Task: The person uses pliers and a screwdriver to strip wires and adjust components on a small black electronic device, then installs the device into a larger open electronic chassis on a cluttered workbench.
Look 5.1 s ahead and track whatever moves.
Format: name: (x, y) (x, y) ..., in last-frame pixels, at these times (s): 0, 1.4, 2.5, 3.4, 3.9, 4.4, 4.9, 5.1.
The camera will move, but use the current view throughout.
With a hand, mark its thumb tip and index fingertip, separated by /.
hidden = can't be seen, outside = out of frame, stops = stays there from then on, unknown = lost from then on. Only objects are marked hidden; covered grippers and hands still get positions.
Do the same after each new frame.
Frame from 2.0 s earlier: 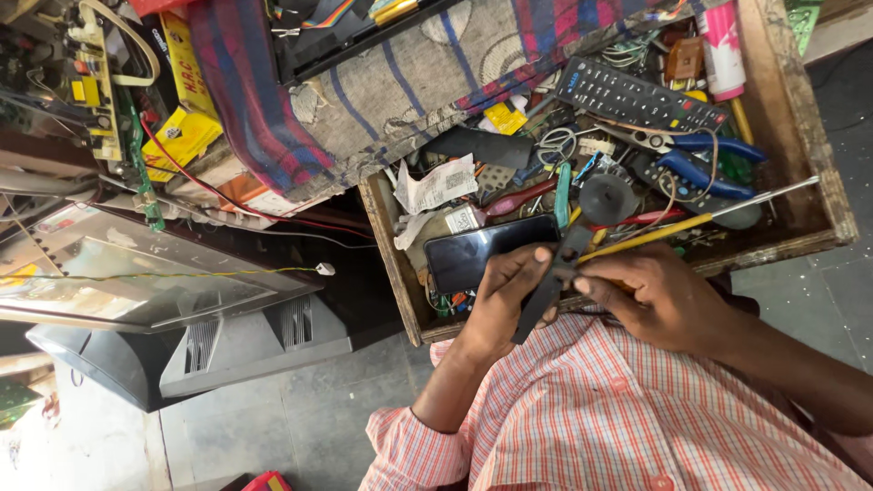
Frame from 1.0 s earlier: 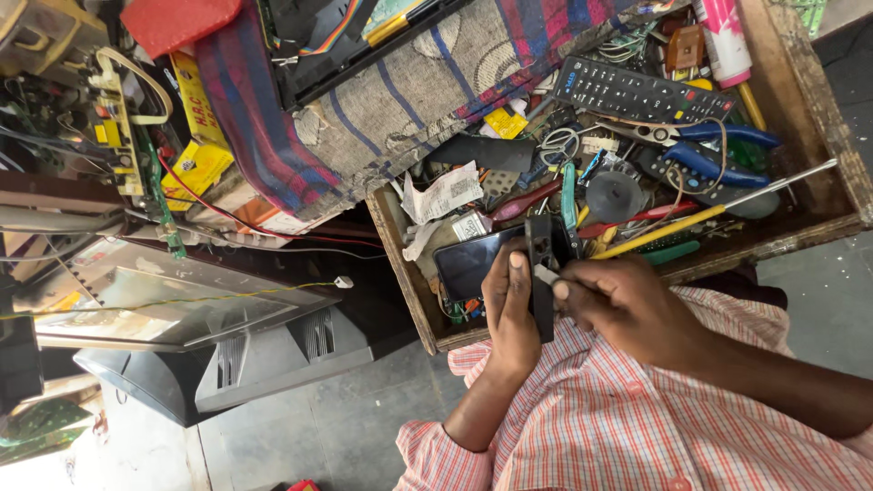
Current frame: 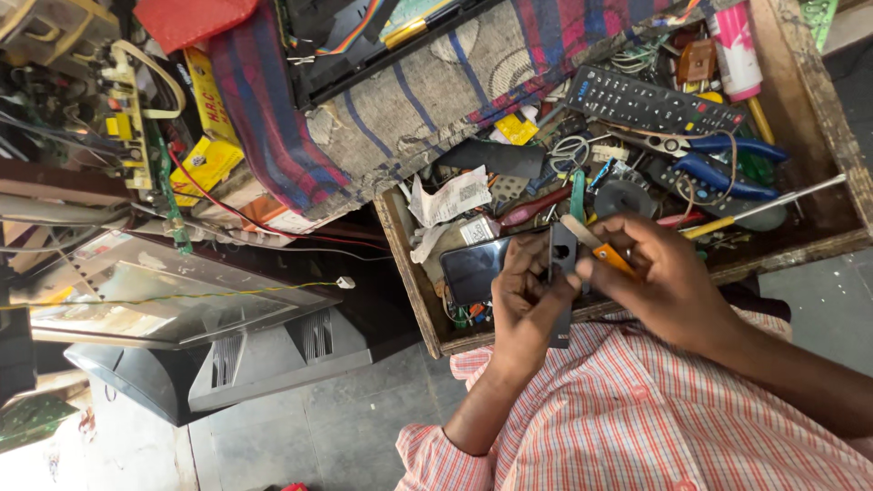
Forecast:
black plastic port panel strip: (561, 284) (548, 279) (551, 281) (568, 285) (528, 266) (565, 272) (591, 253) (595, 277)
orange-handled blade cutter: (604, 252) (562, 269) (583, 285) (558, 269) (618, 252) (595, 259) (631, 252) (626, 262)
left hand: (569, 283)/(563, 239) (526, 254)/(564, 234) (522, 259)/(544, 215) (554, 277)/(551, 228) (488, 245)/(504, 196) (530, 249)/(546, 204) (567, 262)/(571, 250) (556, 256)/(572, 249)
right hand: (588, 268)/(586, 246) (581, 292)/(579, 286) (588, 297)/(577, 285) (572, 294)/(584, 291) (609, 269)/(596, 245) (566, 276)/(572, 246) (590, 265)/(612, 243) (591, 265)/(608, 244)

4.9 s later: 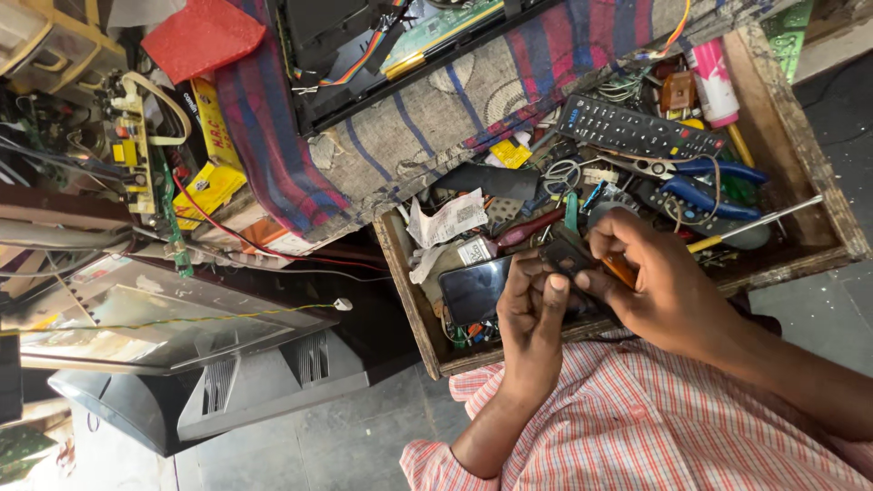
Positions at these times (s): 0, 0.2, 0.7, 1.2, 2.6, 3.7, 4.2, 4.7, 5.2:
black plastic port panel strip: (578, 270) (583, 293) (584, 292) (551, 315) (576, 305) (570, 331) (558, 328) stops
orange-handled blade cutter: (617, 269) (612, 278) (618, 264) (607, 286) (586, 308) hidden (620, 334) hidden hidden
left hand: (556, 279)/(560, 268) (545, 274)/(560, 266) (542, 273)/(561, 266) (522, 273)/(558, 276) (561, 284)/(578, 293) (567, 305)/(569, 312) (552, 289)/(562, 313) (548, 288)/(558, 313) (554, 294)/(564, 312)
right hand: (578, 282)/(598, 260) (579, 282)/(595, 261) (604, 274)/(590, 247) (589, 307)/(579, 266) (591, 321)/(595, 316) (579, 349)/(587, 334) (589, 334)/(594, 325) (584, 347)/(586, 322) (582, 349)/(587, 337)

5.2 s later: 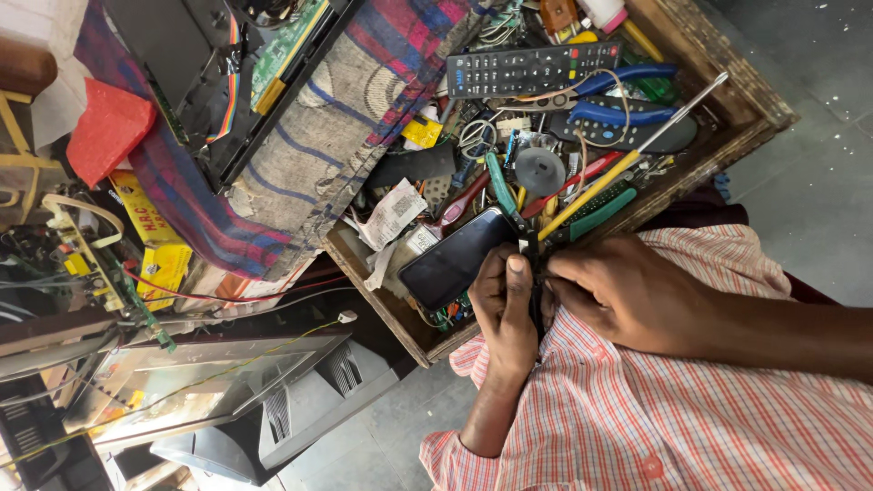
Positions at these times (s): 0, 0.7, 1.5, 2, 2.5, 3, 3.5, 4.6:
black plastic port panel strip: (533, 286) (535, 287) (540, 287) (547, 285) (495, 275) (493, 271) (505, 178) (571, 142)
orange-handled blade cutter: hidden hidden hidden hidden (604, 176) hidden hidden (655, 216)
left hand: (518, 256)/(537, 270) (520, 250)/(534, 267) (526, 251)/(541, 266) (533, 259)/(547, 260) (459, 243)/(507, 233) (464, 233)/(491, 227) (459, 166)/(457, 163) (508, 153)/(514, 121)
right hand: (564, 301)/(566, 288) (550, 292)/(552, 288) (559, 291)/(569, 286) (560, 292)/(571, 287) (601, 202)/(601, 205) (573, 291)/(509, 273) (605, 216)/(577, 179) (614, 159)/(599, 119)

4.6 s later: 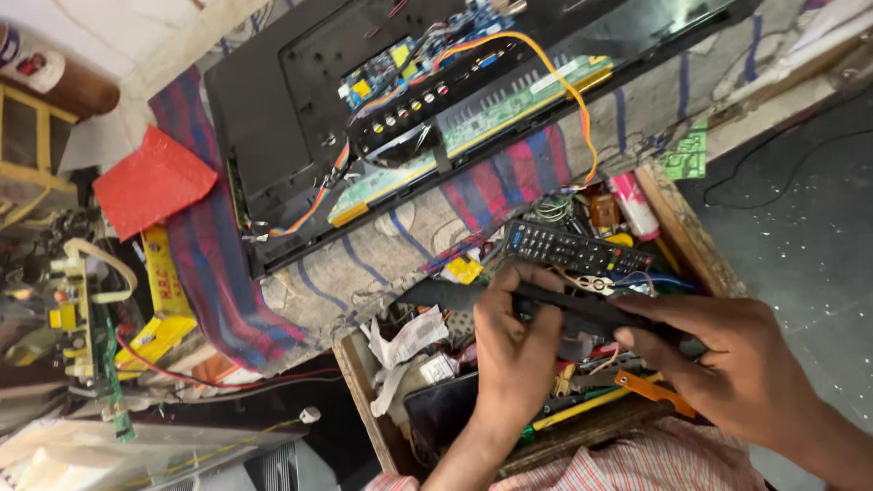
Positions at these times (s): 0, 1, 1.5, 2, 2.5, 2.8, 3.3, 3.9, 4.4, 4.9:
black plastic port panel strip: (597, 314) (611, 304) (643, 303) (692, 288) (670, 192) (677, 134) (624, 58) outside outside outside
wooden tool drawer: (552, 341) (552, 341) (552, 341) (533, 336) (521, 301) (497, 267) (498, 205) stops
left hand: (544, 308)/(555, 284) (558, 310)/(570, 309) (574, 367)/(568, 324) (496, 462)/(483, 450) (475, 400)/(457, 382) (434, 349)/(427, 336) (425, 229)/(422, 205) outside outside outside
right hand: (630, 337)/(619, 298) (664, 330)/(656, 283) (689, 341)/(680, 297) (745, 326)/(764, 293) (723, 229)/(733, 194) (713, 165)/(725, 134) (680, 60)/outside outside outside outside

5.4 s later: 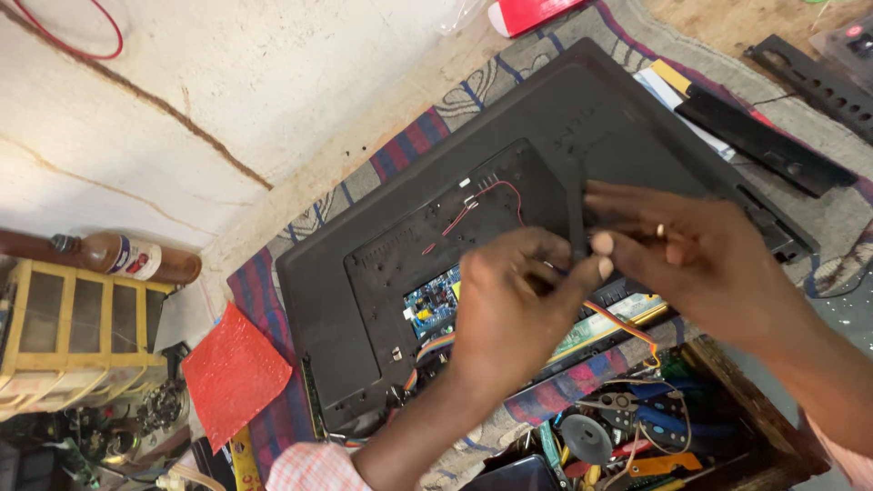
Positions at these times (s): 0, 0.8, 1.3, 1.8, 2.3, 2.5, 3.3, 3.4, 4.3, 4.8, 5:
black plastic port panel strip: (577, 211) (572, 211) (593, 194) (575, 209) (573, 229) (574, 228) (569, 251) (570, 233) (571, 140) (575, 146) (569, 152)
left hand: (600, 257)/(572, 256) (494, 189)/(498, 159) (530, 153)/(541, 142) (527, 179)/(540, 167) (529, 193)/(543, 183) (530, 195)/(541, 180) (523, 211)/(525, 176) (523, 201)/(520, 169) (597, 164)/(547, 139) (597, 149)/(558, 145) (594, 150)/(562, 157)
right hand: (609, 247)/(595, 203) (635, 224)/(599, 213) (659, 240)/(646, 205) (626, 275)/(622, 248) (615, 291)/(611, 266) (621, 300)/(617, 273) (620, 288)/(614, 267) (621, 265)/(614, 245) (606, 174)/(601, 154) (609, 198)/(596, 165) (609, 197)/(593, 167)

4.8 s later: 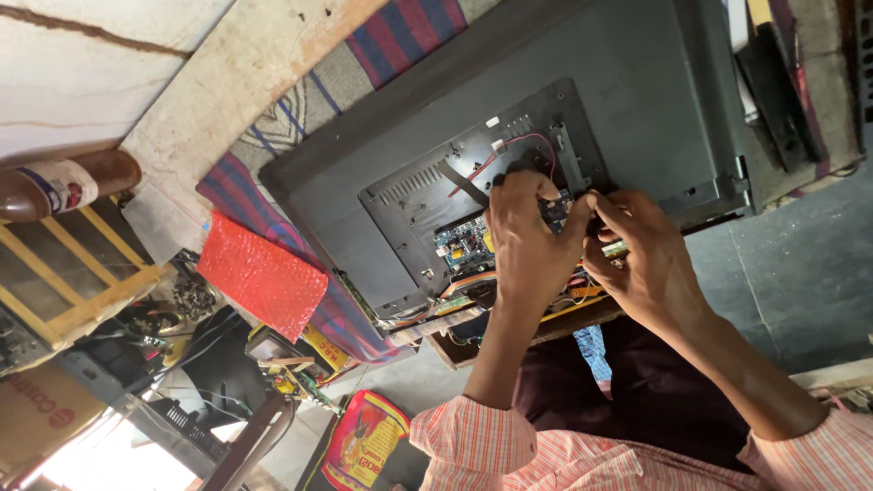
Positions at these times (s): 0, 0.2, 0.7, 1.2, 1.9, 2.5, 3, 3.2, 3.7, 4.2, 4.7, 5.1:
black plastic port panel strip: (573, 166) (565, 169) (579, 199) (588, 188) (581, 176) (586, 177) (570, 185) (575, 189) (573, 187) (572, 189) (608, 160) (606, 163)
left hand: (590, 200)/(550, 193) (588, 196)/(551, 208) (578, 195)/(556, 198) (574, 220)/(571, 205) (566, 225)/(566, 203) (576, 217)/(568, 193) (546, 219)/(544, 189) (544, 217)/(545, 191) (545, 219)/(540, 189) (562, 223)/(548, 196) (597, 188)/(591, 185) (605, 181)/(587, 184)
right hand: (586, 243)/(588, 195) (587, 242)/(585, 194) (597, 249)/(618, 204) (601, 248)/(609, 219) (601, 250)/(614, 215) (592, 241)/(603, 214) (580, 236)/(594, 217) (590, 242)/(603, 220) (592, 242)/(598, 220) (582, 244)/(597, 215) (606, 243)/(640, 207) (619, 240)/(642, 203)

